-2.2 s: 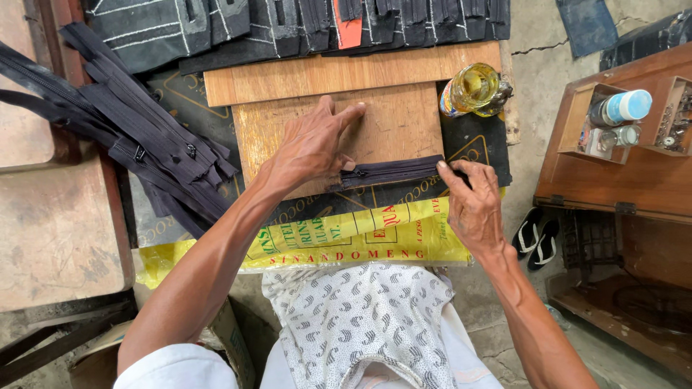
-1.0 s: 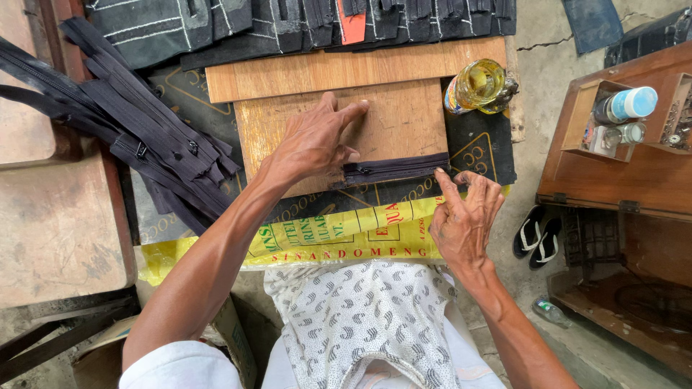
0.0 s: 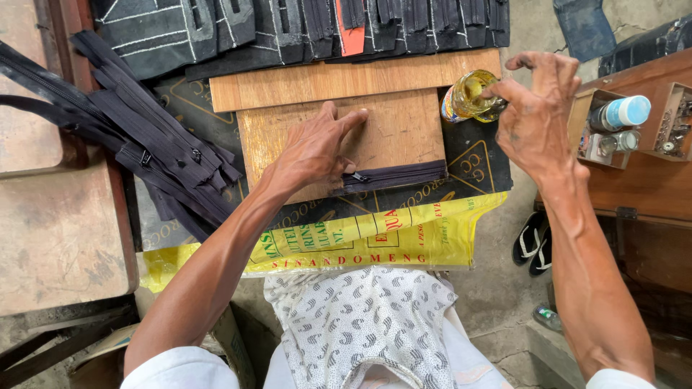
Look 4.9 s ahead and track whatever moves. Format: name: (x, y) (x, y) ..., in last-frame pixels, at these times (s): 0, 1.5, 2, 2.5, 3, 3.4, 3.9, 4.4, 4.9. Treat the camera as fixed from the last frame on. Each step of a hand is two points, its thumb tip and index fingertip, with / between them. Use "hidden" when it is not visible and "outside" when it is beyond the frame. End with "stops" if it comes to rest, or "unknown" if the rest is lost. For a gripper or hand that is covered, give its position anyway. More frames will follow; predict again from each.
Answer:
short dark zipper: (391, 176) (394, 176) (394, 176) (393, 177) (392, 177) (387, 177) (388, 178) (374, 165) (378, 168)
left hand: (347, 172)/(364, 110) (347, 172)/(364, 109) (346, 171)/(365, 109) (346, 172)/(365, 110) (345, 172)/(364, 112) (328, 165)/(335, 158) (335, 183)/(340, 172) (346, 163)/(358, 145) (339, 176)/(342, 166)
right hand: (523, 105)/(490, 105) (373, 244)/(358, 186) (387, 241)/(376, 182) (377, 241)/(352, 187) (376, 235)/(350, 195) (384, 191)/(369, 145) (397, 177)/(391, 138) (375, 176)/(378, 108) (412, 162)/(443, 132)

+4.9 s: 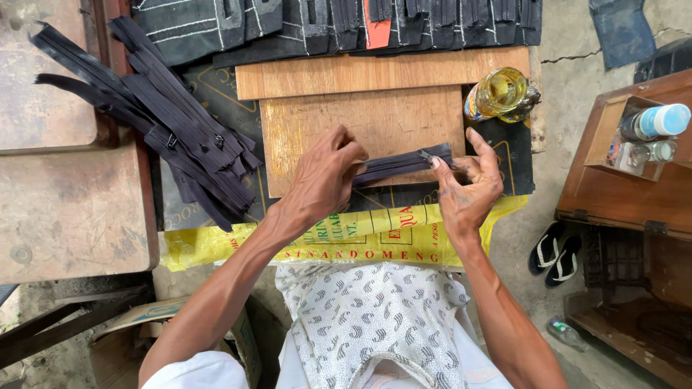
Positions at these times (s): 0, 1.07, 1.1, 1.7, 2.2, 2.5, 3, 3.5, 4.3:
short dark zipper: (400, 164) (414, 171) stops
left hand: (361, 170)/(364, 159) (367, 181)/(368, 171) (367, 180)/(369, 171) (361, 190)/(406, 180) (352, 192)/(402, 187) (352, 193)/(401, 187) (358, 192)/(404, 186) stops
right hand: (434, 160)/(468, 131) (447, 170)/(483, 141) (448, 170)/(486, 141) (460, 175)/(495, 141) (460, 175)/(493, 141) (460, 178)/(492, 144) (432, 183)/(490, 158) (437, 183)/(488, 153) (464, 182)/(502, 155)

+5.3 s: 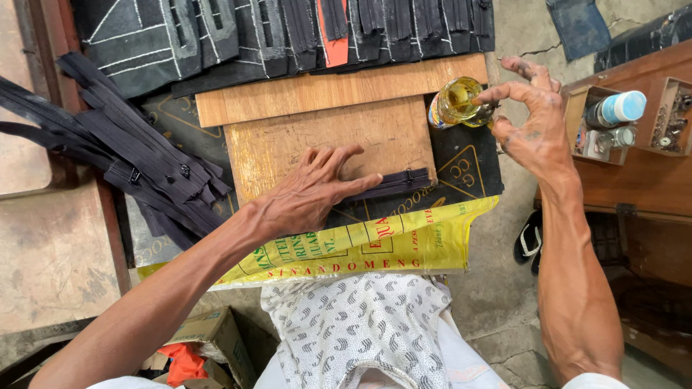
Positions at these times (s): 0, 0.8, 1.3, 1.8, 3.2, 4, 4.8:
left hand: (333, 203)/(381, 181) (370, 189)/(409, 167) (374, 185)/(412, 171) (371, 189)/(411, 170) (326, 179)/(356, 120) (324, 176)/(355, 121) (328, 182)/(355, 125)
right hand: (503, 124)/(482, 103) (433, 229)/(441, 184) (497, 175)/(514, 134) (424, 243)/(434, 184) (373, 255)/(349, 197) (360, 253)/(344, 195) (431, 224)/(414, 198)

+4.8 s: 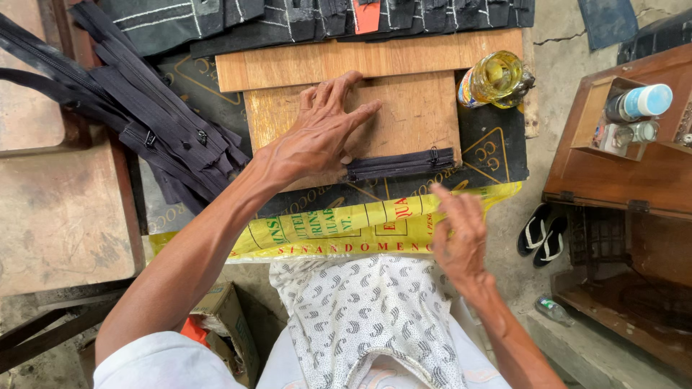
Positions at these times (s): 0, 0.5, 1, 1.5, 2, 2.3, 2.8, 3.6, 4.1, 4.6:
right hand: (448, 211)/(434, 182) (470, 201)/(452, 158) (469, 207)/(450, 167) (443, 207)/(428, 168) (430, 208)/(422, 168) (431, 210)/(424, 167) (405, 234)/(429, 171) (384, 239)/(391, 175) (387, 213)/(370, 180) (439, 165)/(469, 117)

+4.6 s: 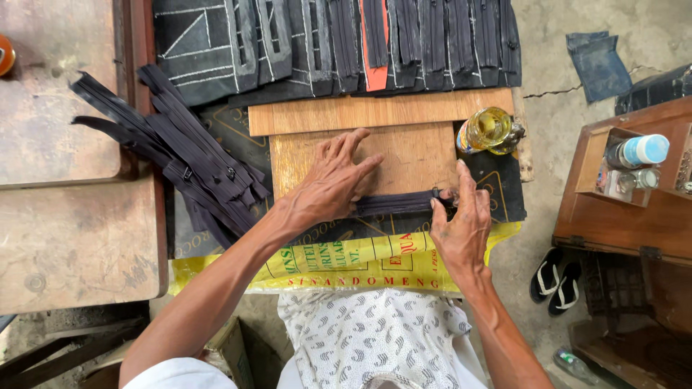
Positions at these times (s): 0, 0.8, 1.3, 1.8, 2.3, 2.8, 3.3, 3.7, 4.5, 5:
short dark zipper: (400, 203) (404, 196) (340, 66) (329, 32) (332, 28) (322, 29) stops
short dark zipper: hidden hidden hidden hidden hidden hidden hidden hidden (324, 128) (440, 182)
left hand: (348, 201)/(380, 155) (349, 204)/(366, 153) (321, 120)/(283, 52) (308, 74)/(287, 12) (312, 65)/outside (203, 102)/(196, 90) (127, 135)/(99, 113) (156, 138)/(140, 125) (316, 131)/(321, 128) (444, 177)/(441, 180)
right hand: (437, 203)/(462, 162) (444, 190)/(469, 163) (329, 7)/outside outside outside (243, 61)/(248, 70) (209, 155)/(181, 95) (223, 147)/(213, 87) (421, 159)/(425, 128) (503, 207)/(533, 185)

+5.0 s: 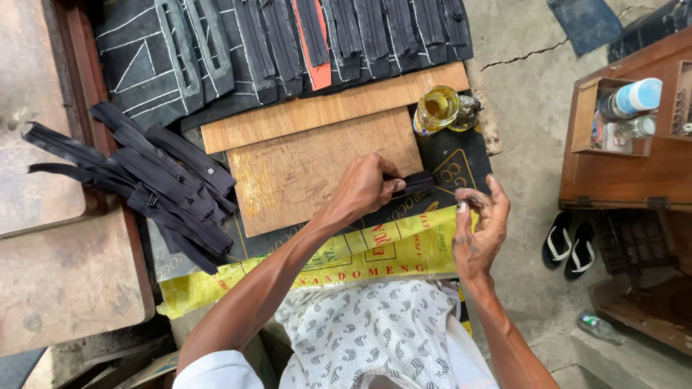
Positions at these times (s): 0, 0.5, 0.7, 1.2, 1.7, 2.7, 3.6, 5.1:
short dark zipper: (398, 187) (404, 191) (403, 191) (384, 197) stops
left hand: (399, 182)/(399, 185) (402, 189)/(402, 183) (400, 189)/(400, 188) (348, 206)/(347, 195) (346, 211)/(342, 192) (345, 212)/(342, 195) (341, 214)/(324, 192) (342, 212)/(338, 174)
right hand: (464, 206)/(492, 179) (455, 203)/(471, 175) (442, 205)/(452, 174) (429, 205)/(441, 174) (407, 200)/(435, 171) (379, 225)/(366, 200) (380, 230)/(361, 209) (358, 202)/(368, 169)

